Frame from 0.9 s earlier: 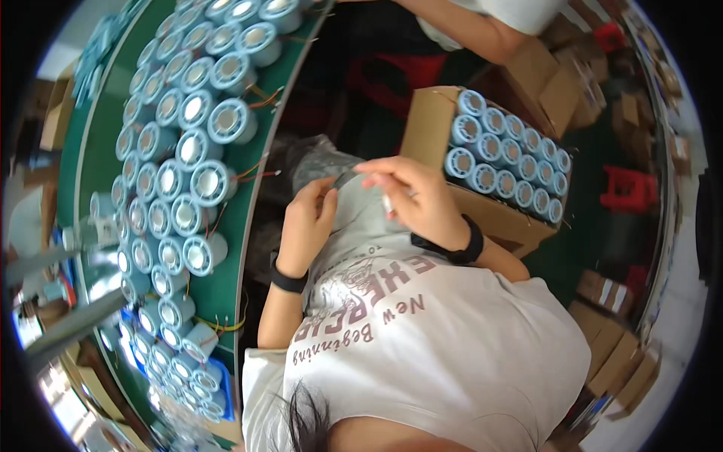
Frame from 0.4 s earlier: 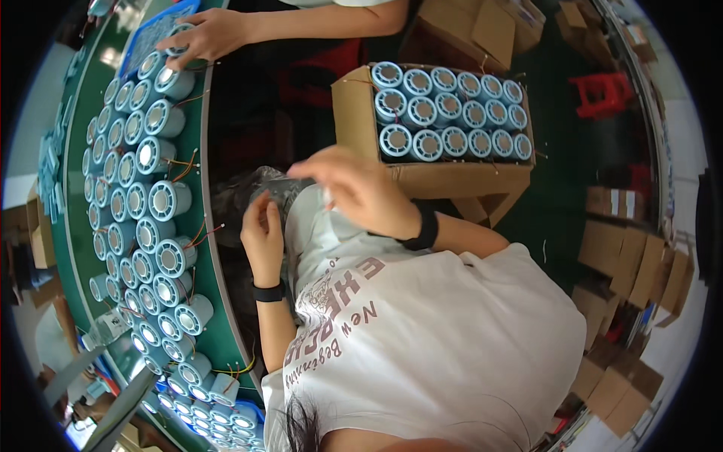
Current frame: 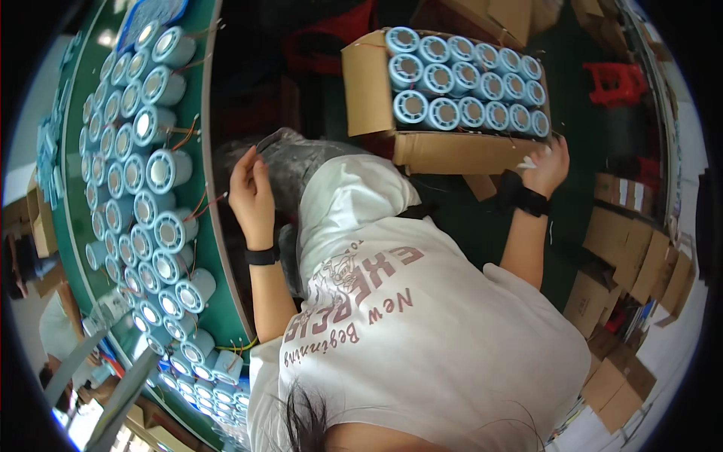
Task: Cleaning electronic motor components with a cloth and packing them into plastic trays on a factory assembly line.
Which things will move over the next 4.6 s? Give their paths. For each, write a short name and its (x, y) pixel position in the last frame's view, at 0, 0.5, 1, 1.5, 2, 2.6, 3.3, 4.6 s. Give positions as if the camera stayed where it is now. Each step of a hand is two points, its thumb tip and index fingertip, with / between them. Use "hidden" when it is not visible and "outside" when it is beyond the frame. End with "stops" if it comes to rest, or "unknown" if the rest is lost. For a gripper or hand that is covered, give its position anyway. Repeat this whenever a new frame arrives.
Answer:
cardboard box of blue motors: (452, 99) (452, 99) (452, 99) (452, 99) (452, 99) (452, 99) (465, 95) (512, 99)
left hand: (259, 163)/(254, 149) (264, 260)/(257, 257) (302, 281)/(292, 278) (351, 348)/(345, 352) (218, 448)/(216, 444) (290, 265)/(289, 265) (395, 93)/(382, 85) (468, 61)/(453, 40)
right hand: (560, 145)/(562, 138) (340, 170)/(328, 164) (355, 148)/(348, 145) (469, 181)/(465, 172) (519, 243)/(527, 240) (567, 110)/(567, 117) (537, 108)/(531, 107) (555, 135)/(553, 130)

